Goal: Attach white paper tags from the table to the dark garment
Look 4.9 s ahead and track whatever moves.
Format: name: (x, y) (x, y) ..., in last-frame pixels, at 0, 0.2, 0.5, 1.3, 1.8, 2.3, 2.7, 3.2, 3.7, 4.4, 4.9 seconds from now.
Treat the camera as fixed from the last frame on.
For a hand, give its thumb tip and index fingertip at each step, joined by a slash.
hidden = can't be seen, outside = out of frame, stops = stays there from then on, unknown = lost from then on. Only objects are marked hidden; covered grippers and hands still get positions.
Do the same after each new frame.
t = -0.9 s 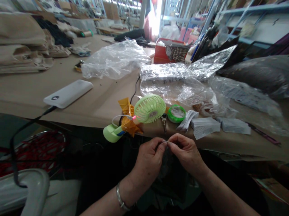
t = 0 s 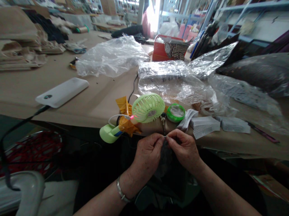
white printed paper tags: (164, 142) (164, 141) (164, 152) (170, 168) (167, 167) (160, 147) hidden hidden hidden hidden hidden
white printed paper tag: hidden hidden hidden hidden hidden hidden hidden hidden (188, 136) (179, 162) (184, 163)
white printed paper tag: hidden hidden hidden hidden hidden hidden hidden hidden hidden (197, 132) (203, 149)
left hand: (163, 139)/(167, 143) (163, 138)/(167, 143) (165, 142)/(168, 148) (170, 148)/(171, 157) (168, 149)/(168, 158) (162, 157)/(165, 154) (170, 165)/(173, 164) (171, 165)/(175, 167) (189, 149)/(190, 149) (189, 151)/(187, 154) (191, 151)/(194, 154)
right hand: (167, 138)/(167, 142) (167, 137)/(167, 141) (168, 141)/(168, 145) (172, 146)/(172, 152) (182, 147)/(181, 153) (181, 116)/(178, 113) (185, 136)/(189, 132) (189, 132)/(189, 135) (192, 146)/(194, 150) (204, 140)/(203, 132) (207, 154)/(202, 153)

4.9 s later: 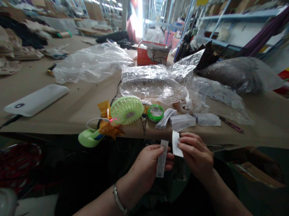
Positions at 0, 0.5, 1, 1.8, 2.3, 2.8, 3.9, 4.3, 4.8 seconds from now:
white printed paper tag: (162, 159) (161, 161) (160, 161) (162, 163) (154, 164) (156, 166) (155, 172) (153, 172) (150, 153)
white printed paper tag: (177, 144) (161, 169) hidden hidden hidden hidden hidden hidden hidden
white printed paper tag: hidden hidden hidden (182, 148) (155, 169) hidden hidden hidden hidden
left hand: (167, 147)/(171, 149) (171, 152)/(172, 153) (167, 149)/(167, 152) (167, 151)/(170, 153) (161, 153)/(161, 154) (162, 152)/(166, 157) (162, 158)/(166, 165) (160, 157)/(162, 165) (154, 154)/(158, 161)
right hand: (181, 148)/(176, 147) (167, 166)/(162, 168) (195, 140)/(198, 128) (189, 157)/(185, 154) (160, 172)/(156, 173) (169, 163)/(167, 154) (163, 164)/(159, 150) (162, 158)/(160, 147) (152, 151)/(154, 155)

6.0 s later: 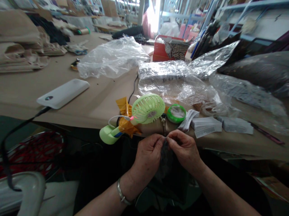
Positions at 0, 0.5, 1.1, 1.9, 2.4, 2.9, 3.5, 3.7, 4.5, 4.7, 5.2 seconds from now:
white printed paper tag: hidden hidden hidden (187, 138) (179, 161) (182, 163) (185, 165) (182, 166) (181, 165) (179, 169) (176, 165)
white printed paper tag: hidden hidden hidden hidden (200, 131) (210, 138) (186, 172) hidden hidden hidden hidden
white printed paper tag: hidden hidden hidden hidden hidden hidden hidden hidden (243, 144) (188, 159) (177, 168)
left hand: (163, 140)/(168, 145) (163, 141)/(168, 147) (168, 155)/(171, 154) (193, 146)/(193, 146) (189, 150)/(187, 153) (187, 150)/(190, 153) (197, 157)/(196, 157) (191, 153)/(191, 155) (185, 153)/(188, 155) (191, 154)/(192, 155) (185, 155)/(182, 155)
right hand: (168, 139)/(167, 142) (169, 143)/(168, 144) (186, 132)/(187, 132) (191, 158)/(188, 162) (207, 141)/(204, 132) (213, 145)/(209, 143) (192, 173)/(186, 174) (207, 164)/(203, 153) (240, 151)/(240, 147) (197, 172)/(190, 170) (183, 175)/(176, 174)

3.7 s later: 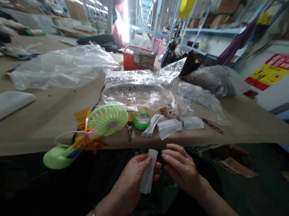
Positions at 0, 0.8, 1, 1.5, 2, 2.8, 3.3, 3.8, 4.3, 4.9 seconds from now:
white printed paper tag: (149, 172) (149, 171) (144, 176) (141, 173) (143, 173) (148, 185) (145, 183) (142, 183) (136, 162) (131, 154)
white printed paper tag: hidden (194, 139) (150, 164) (142, 176) hidden hidden hidden hidden hidden hidden
left hand: (156, 156)/(157, 158) (153, 158)/(155, 159) (155, 158)/(157, 159) (149, 160)/(148, 161) (150, 158)/(151, 162) (157, 167)/(161, 176) (153, 168)/(156, 172) (149, 166)/(153, 170) (138, 163)/(143, 163) (129, 151)/(134, 154)
right hand: (169, 163)/(163, 155) (193, 146)/(192, 142) (158, 174)/(151, 175) (148, 181)/(141, 182) (151, 179)/(146, 174) (154, 178)/(149, 169) (150, 170)/(147, 158) (149, 162)/(149, 164) (139, 158)/(142, 162) (133, 150)/(134, 153)

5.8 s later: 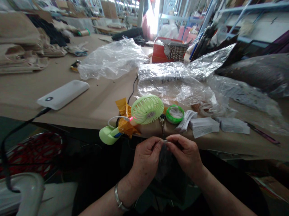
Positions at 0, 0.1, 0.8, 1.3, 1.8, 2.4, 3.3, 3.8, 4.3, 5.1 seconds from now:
white printed paper tag: hidden hidden hidden (184, 136) (179, 156) (184, 163) (183, 165) (183, 168) (178, 164) (181, 179)
white printed paper tag: hidden hidden hidden hidden (197, 131) (194, 153) hidden hidden hidden hidden
white printed paper tag: hidden hidden hidden hidden hidden hidden (230, 129) (194, 159) (179, 169) hidden
left hand: (162, 142)/(166, 147) (161, 146)/(165, 146) (167, 154)/(170, 154) (188, 144)/(189, 146) (185, 149)/(184, 151) (192, 148)/(195, 151) (189, 153)/(189, 154) (193, 151)/(192, 154) (189, 154)/(186, 155) (194, 167)/(196, 175)
right hand: (168, 144)/(166, 143) (175, 146)/(173, 143) (186, 133)/(185, 137) (185, 153)/(186, 159) (203, 140)/(200, 131) (201, 158)/(196, 157) (228, 143)/(227, 133) (202, 168)/(196, 167) (183, 175)/(177, 174) (187, 160)/(189, 164)

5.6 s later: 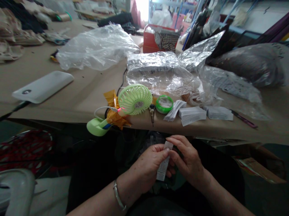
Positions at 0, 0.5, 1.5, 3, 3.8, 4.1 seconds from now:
white printed paper tag: (164, 161) (159, 159) (154, 144) (152, 131) hidden hidden
left hand: (174, 150)/(176, 154) (168, 148)/(170, 153) (161, 144)/(165, 150) (150, 128)/(154, 132) (150, 141)/(153, 145) (152, 143)/(154, 145)
right hand: (171, 151)/(166, 141) (165, 148)/(162, 138) (157, 141)/(160, 145) (155, 128)/(155, 130) (160, 110)/(159, 101) (179, 112)/(181, 116)

